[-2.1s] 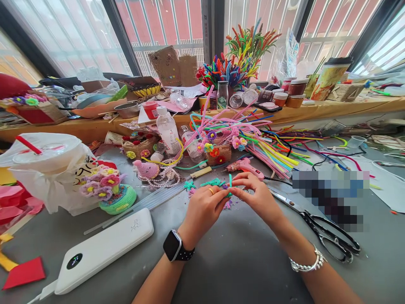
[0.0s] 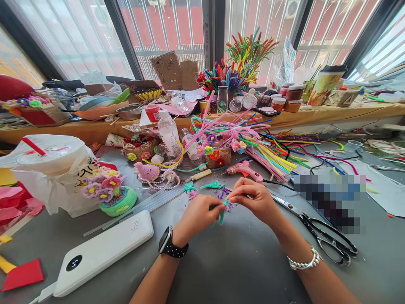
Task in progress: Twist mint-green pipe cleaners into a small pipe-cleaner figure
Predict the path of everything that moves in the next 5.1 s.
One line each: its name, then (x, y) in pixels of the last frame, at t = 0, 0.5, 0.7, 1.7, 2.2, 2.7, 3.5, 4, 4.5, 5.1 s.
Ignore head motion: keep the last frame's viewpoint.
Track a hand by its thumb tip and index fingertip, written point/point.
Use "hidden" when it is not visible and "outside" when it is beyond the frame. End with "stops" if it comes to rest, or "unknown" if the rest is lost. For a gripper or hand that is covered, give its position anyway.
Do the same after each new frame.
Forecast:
mint-green pipe-cleaner figure: (225, 205) (231, 220) (229, 212) (228, 192) (216, 191) (218, 192) (226, 206) (222, 202) (227, 206) (230, 203)
short bent mint-green pipe cleaner: hidden hidden hidden hidden (264, 180) (231, 176) stops
left hand: (226, 207)/(221, 219) (232, 223)/(228, 237) (230, 214)/(223, 228) (225, 196)/(226, 201) (217, 191)/(219, 195) (221, 192)/(221, 190) (229, 210)/(222, 196) (226, 206)/(217, 196) (226, 208)/(217, 198) (230, 210)/(222, 200)
right hand: (230, 200)/(228, 200) (234, 188)/(232, 193) (236, 194)/(235, 198) (255, 172)/(254, 171) (276, 162)/(275, 165) (246, 174)/(245, 171) (228, 205)/(228, 208) (230, 199)/(227, 200) (227, 204)/(230, 208) (236, 188)/(234, 180)

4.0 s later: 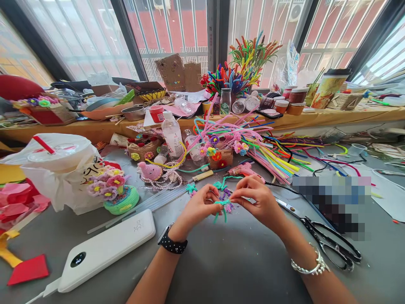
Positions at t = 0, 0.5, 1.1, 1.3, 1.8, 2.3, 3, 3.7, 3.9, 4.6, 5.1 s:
mint-green pipe-cleaner figure: (223, 203) (229, 207) (232, 204) (224, 191) (228, 195) (230, 194) (227, 198) (229, 196) (228, 195) (230, 196) (236, 222)
left hand: (227, 207)/(219, 197) (228, 209)/(219, 199) (232, 212)/(223, 202) (224, 199)/(219, 193) (223, 200)/(225, 197) (224, 199)/(227, 202) (227, 201)/(222, 196) (227, 202)/(229, 200) (227, 200)/(226, 199) (227, 201)/(229, 199) (234, 226)/(232, 230)
right hand: (232, 200)/(229, 201) (228, 205)/(232, 209) (237, 190)/(236, 182) (241, 181)/(240, 180) (233, 190)/(234, 184) (234, 195)/(227, 190) (233, 193)/(226, 192) (236, 192)/(229, 192) (237, 189)/(230, 187) (237, 192)/(229, 187) (239, 217)/(233, 219)

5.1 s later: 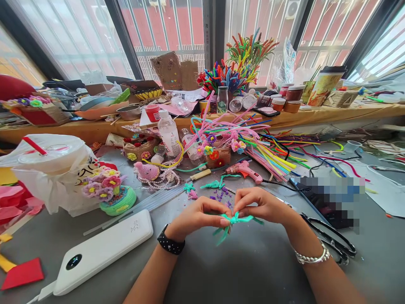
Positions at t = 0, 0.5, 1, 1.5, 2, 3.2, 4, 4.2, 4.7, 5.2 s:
mint-green pipe-cleaner figure: (233, 220) (226, 202) (233, 217) (224, 195) (219, 186) (227, 191) (230, 196) (219, 187) (235, 213) (217, 186)
left hand: (231, 225)/(230, 229) (225, 205)/(225, 210) (228, 221)/(234, 222) (219, 197)/(220, 195) (215, 190)/(217, 189) (220, 195)/(225, 195) (220, 199)/(226, 199) (213, 190)/(216, 188) (233, 218)/(236, 218) (211, 186)/(211, 184)
right hand: (237, 215)/(231, 217) (227, 202)/(224, 207) (237, 209)/(236, 212) (232, 200)/(227, 201) (226, 197)/(223, 200) (238, 186)/(241, 194) (237, 193)/(237, 196) (232, 205)/(232, 209) (239, 187)/(238, 190) (232, 203)/(234, 209)

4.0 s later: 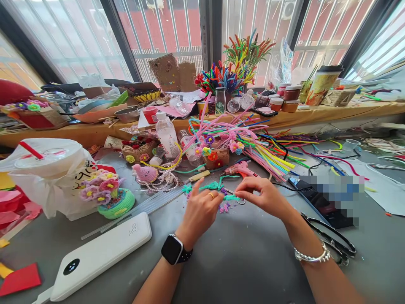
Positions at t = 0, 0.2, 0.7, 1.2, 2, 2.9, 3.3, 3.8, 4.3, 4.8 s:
mint-green pipe-cleaner figure: (229, 198) (217, 189) (234, 214) (216, 187) (216, 185) (222, 189) (224, 192) (220, 189) (213, 185) (222, 189)
long curved mint-green pipe cleaner: hidden hidden hidden hidden hidden hidden hidden hidden (251, 165) (251, 193)
left hand: (219, 200)/(225, 200) (212, 191)/(215, 190) (231, 219)/(234, 220) (209, 188)/(210, 186) (208, 189)/(210, 186) (219, 195)/(220, 200) (223, 196)/(224, 202) (219, 194)/(220, 202) (211, 186)/(213, 190) (219, 192)/(224, 190)
right hand: (236, 194)/(236, 197) (231, 206)/(230, 211) (237, 188)/(236, 191) (231, 205)/(232, 210) (236, 200)/(234, 203) (251, 175)/(249, 177) (235, 189)/(233, 172) (242, 180)/(240, 180) (260, 168)/(256, 170) (221, 201)/(222, 206)

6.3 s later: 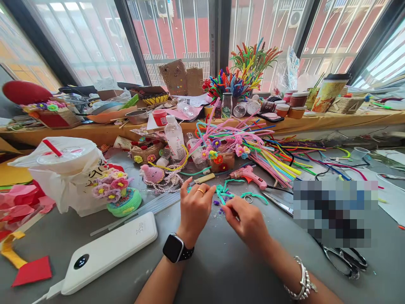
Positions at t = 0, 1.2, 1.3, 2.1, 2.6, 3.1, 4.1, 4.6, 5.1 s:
left hand: (212, 190)/(218, 188) (224, 197)/(225, 202) (225, 196)/(226, 206) (223, 194)/(222, 197) (223, 195)/(220, 185) (213, 194)/(217, 189) (210, 192)/(212, 194) (215, 195)/(219, 192) (214, 196)/(218, 196)
right hand: (225, 207)/(225, 216) (239, 192)/(241, 206) (240, 191)/(232, 193) (233, 198)/(230, 202) (236, 196)/(234, 201) (230, 197)/(224, 215) (217, 220)/(219, 231) (232, 201)/(223, 195) (229, 202)/(224, 196)

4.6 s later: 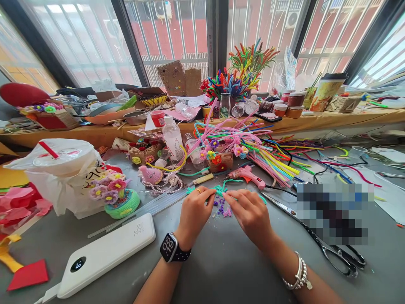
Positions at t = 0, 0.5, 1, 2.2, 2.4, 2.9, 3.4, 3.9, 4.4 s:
mint-green pipe-cleaner figure: (220, 192) (218, 195) (222, 198) (221, 192) (223, 192) (233, 205) (219, 188) (225, 191) (226, 203)
left hand: (214, 195)/(218, 193) (213, 197)/(217, 197) (213, 198)/(217, 198) (218, 195)/(220, 193) (218, 196)/(222, 192) (224, 205)/(230, 208) (211, 189)/(214, 186) (219, 194)/(223, 197) (220, 200)/(226, 202)
right hand: (230, 201)/(222, 195) (228, 202)/(223, 196) (235, 200)/(228, 198) (227, 204)/(223, 206) (228, 203)/(226, 205) (239, 193)/(238, 198) (220, 214)/(224, 221) (239, 188)/(244, 202) (229, 212)/(233, 220)

